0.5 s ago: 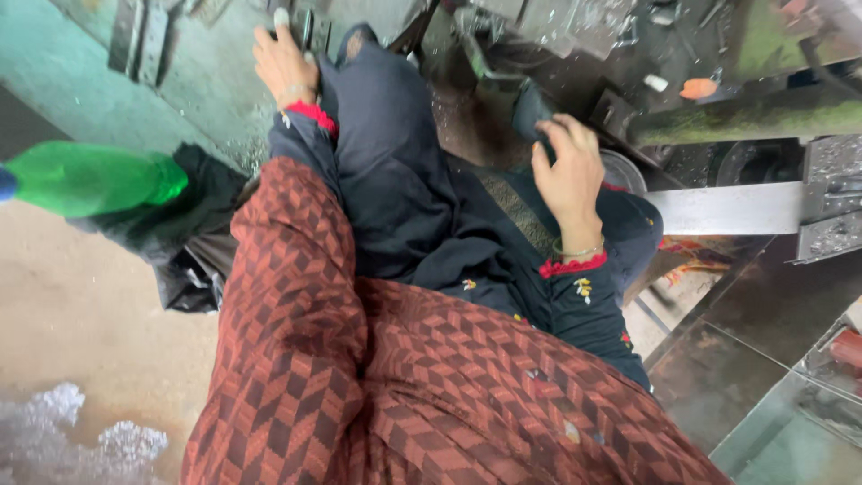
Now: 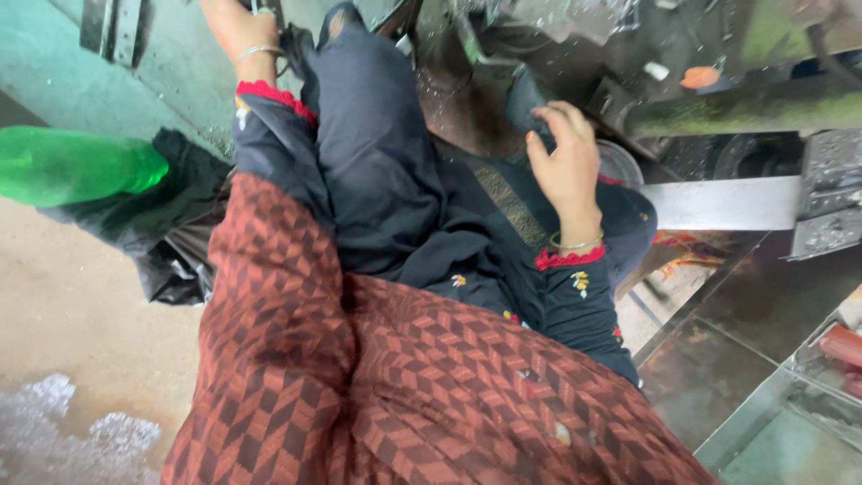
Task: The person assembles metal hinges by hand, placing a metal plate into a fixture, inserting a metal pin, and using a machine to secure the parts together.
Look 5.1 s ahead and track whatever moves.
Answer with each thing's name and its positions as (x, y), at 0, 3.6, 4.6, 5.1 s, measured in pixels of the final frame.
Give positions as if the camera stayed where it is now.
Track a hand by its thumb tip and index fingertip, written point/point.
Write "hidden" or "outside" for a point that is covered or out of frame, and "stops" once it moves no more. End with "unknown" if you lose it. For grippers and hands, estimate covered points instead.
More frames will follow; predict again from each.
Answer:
cloth-wrapped lever handle: (527, 100) (534, 111) (513, 127) (511, 135)
right hand: (533, 137)/(539, 112) (527, 154)/(557, 109) (504, 168)/(531, 125) (504, 175)/(529, 133)

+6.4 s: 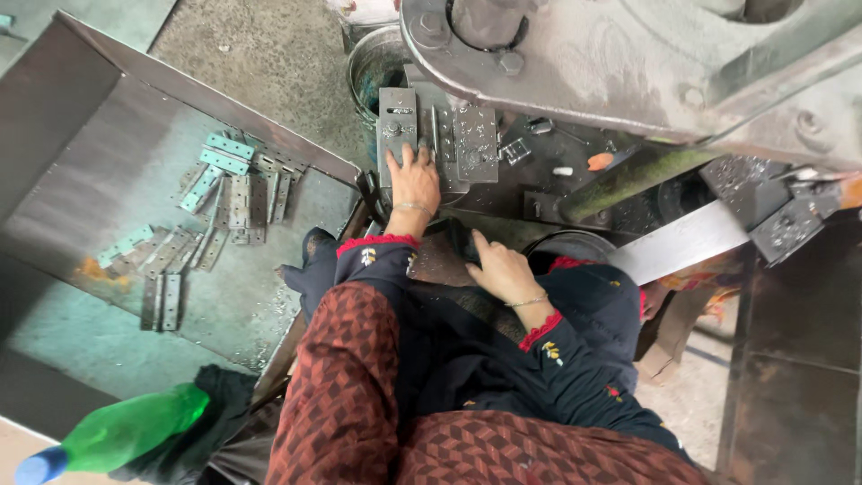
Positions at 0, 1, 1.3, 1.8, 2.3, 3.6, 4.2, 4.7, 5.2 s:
steel butt hinge: (435, 132) (436, 157) (436, 160) (438, 168) (440, 167) (424, 163) (472, 186) (447, 157) (441, 146)
cloth-wrapped lever handle: (462, 242) (599, 280) (599, 280) (599, 280) (599, 280) (465, 249) stops
left hand: (431, 176)/(429, 162) (426, 189)/(425, 174) (426, 191)/(425, 178) (428, 207)/(426, 193) (432, 198)/(430, 187) (411, 171)/(407, 159) (440, 179)/(443, 171) (430, 181)/(432, 162) (445, 177)/(437, 172)
right hand: (471, 269)/(477, 229) outside outside outside outside (467, 285)/(469, 251) (485, 197)/(488, 182) (452, 209)/(446, 179) (477, 277)/(480, 237)

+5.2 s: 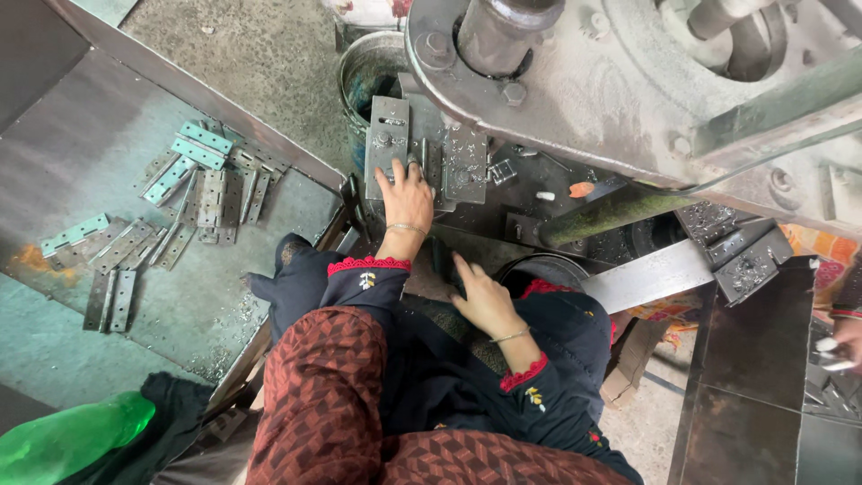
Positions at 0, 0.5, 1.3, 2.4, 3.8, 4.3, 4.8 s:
steel butt hinge: (424, 158) (425, 155) (428, 143) (425, 129) (425, 131) (365, 157) (269, 228)
left hand: (427, 189)/(419, 183) (421, 187)/(415, 181) (422, 179)/(419, 170) (420, 174)/(417, 161) (420, 170)/(417, 154) (364, 162)/(362, 144) (239, 225)/(227, 212)

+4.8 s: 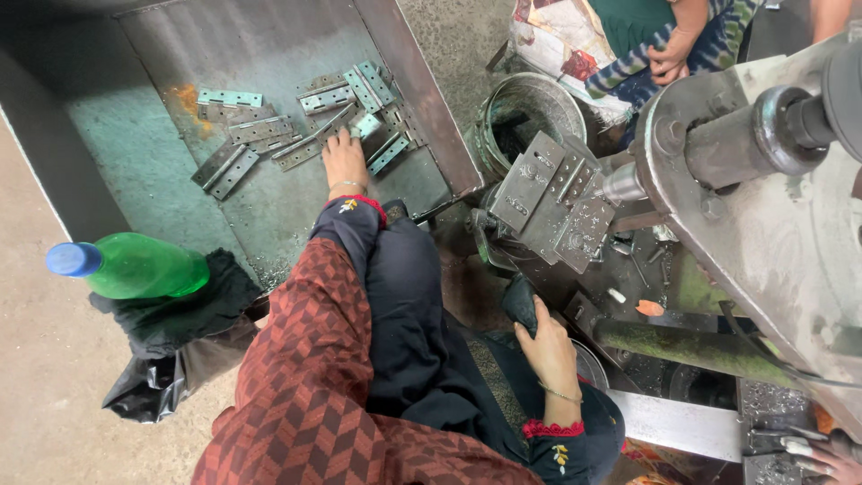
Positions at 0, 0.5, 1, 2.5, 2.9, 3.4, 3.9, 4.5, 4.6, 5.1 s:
steel butt hinge: hidden (357, 159) (367, 194) (558, 215) (574, 196) (566, 193) (567, 201) (568, 193) (566, 199) (558, 206)
cloth-wrapped lever handle: (520, 302) (548, 319) (580, 337) (587, 333) (580, 333) (562, 336) (583, 332) (654, 352) stops
left hand: (357, 155)/(355, 139) (371, 206)/(353, 175) (363, 211)/(350, 190) (534, 265)/(547, 254) (535, 247)/(544, 231) (536, 243)/(535, 227) (544, 228)/(543, 215) (544, 215)/(546, 200) (544, 221)/(544, 206) (535, 228)/(537, 216)
right hand: (517, 325)/(537, 294) (518, 328)/(541, 296) (520, 332)/(546, 301) (520, 336)/(545, 300) (516, 343)/(542, 306) (505, 357)/(532, 317) (521, 336)/(550, 310) (562, 342)/(613, 328) (574, 358)/(634, 344) outside

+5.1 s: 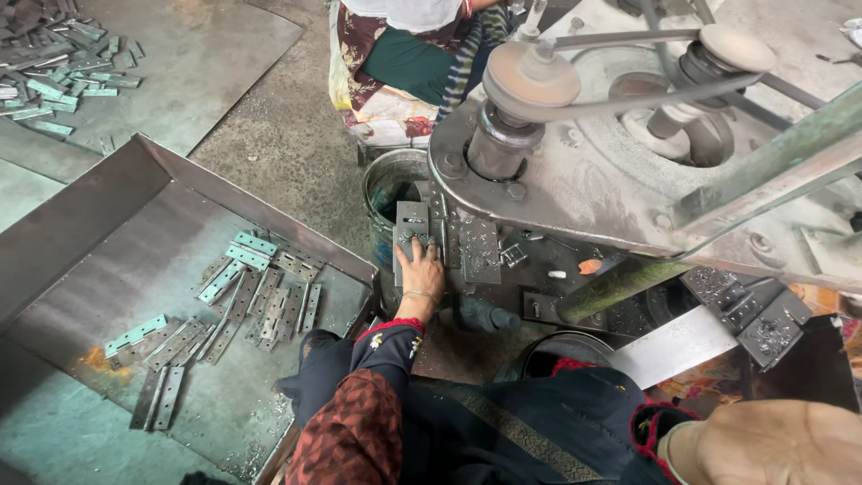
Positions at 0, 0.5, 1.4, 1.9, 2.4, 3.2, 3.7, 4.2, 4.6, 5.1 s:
cloth-wrapped lever handle: (482, 315) (482, 315) (472, 311) (474, 345) (470, 344) (473, 329) (469, 336) (469, 341) (468, 328) (469, 327)
right hand: (700, 440)/(803, 418) (535, 339)/(531, 322) (477, 326)/(488, 297) (484, 377)/(497, 337) (476, 384)/(491, 335) (480, 371)/(491, 320) (478, 378)/(488, 326) (480, 383)/(487, 331) (476, 364)/(484, 320) (476, 353)/(491, 332)

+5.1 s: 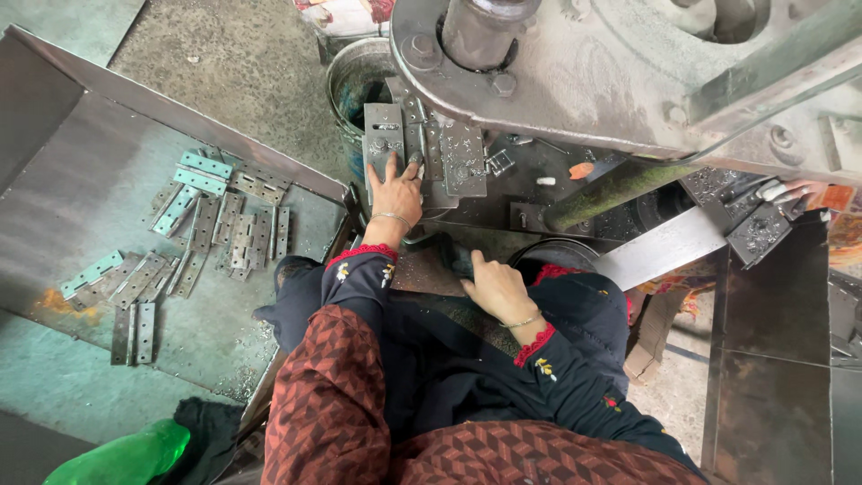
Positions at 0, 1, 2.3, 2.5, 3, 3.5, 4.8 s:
steel butt hinge: (423, 145) (424, 136) (419, 131) (423, 130) (423, 129) (404, 201) (397, 196)
cloth-wrapped lever handle: (457, 259) (458, 267) (456, 269) (454, 260) (453, 273) (449, 282) (443, 259)
left hand: (413, 193)/(415, 180) (420, 166)/(415, 159) (418, 173)/(411, 158) (420, 169)/(415, 157) (417, 163)/(412, 152) (407, 241)/(400, 223) (382, 202)/(383, 192)
right hand: (466, 285)/(480, 262) (468, 294)/(476, 254) (468, 297)/(474, 256) (465, 288)/(473, 253) (464, 303)/(471, 264) (460, 315)/(466, 287) (450, 300)/(456, 262)

